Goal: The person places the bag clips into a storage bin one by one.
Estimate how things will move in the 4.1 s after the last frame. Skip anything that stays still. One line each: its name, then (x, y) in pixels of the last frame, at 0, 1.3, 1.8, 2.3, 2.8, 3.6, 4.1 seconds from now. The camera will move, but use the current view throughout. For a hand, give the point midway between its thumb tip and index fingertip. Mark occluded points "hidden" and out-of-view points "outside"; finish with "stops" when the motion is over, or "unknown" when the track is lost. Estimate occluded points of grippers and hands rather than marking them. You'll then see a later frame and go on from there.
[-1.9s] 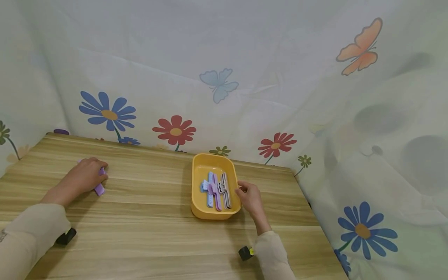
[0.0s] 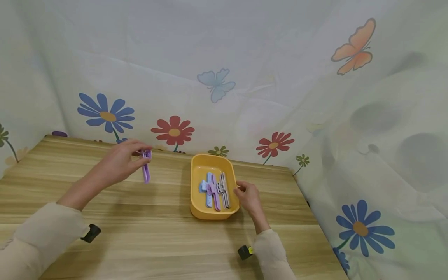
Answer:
purple bag clip: (146, 166) (186, 167) (195, 170) (202, 176) (202, 182) (198, 187) (196, 188)
left hand: (149, 155) (187, 157) (198, 161) (205, 167) (205, 173) (201, 177) (199, 178)

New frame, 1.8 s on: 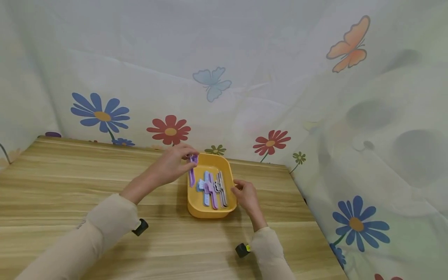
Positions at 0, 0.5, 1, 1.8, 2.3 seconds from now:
purple bag clip: (192, 170) (199, 175) (199, 181) (195, 187) (193, 187)
left hand: (195, 160) (202, 166) (202, 172) (198, 176) (196, 177)

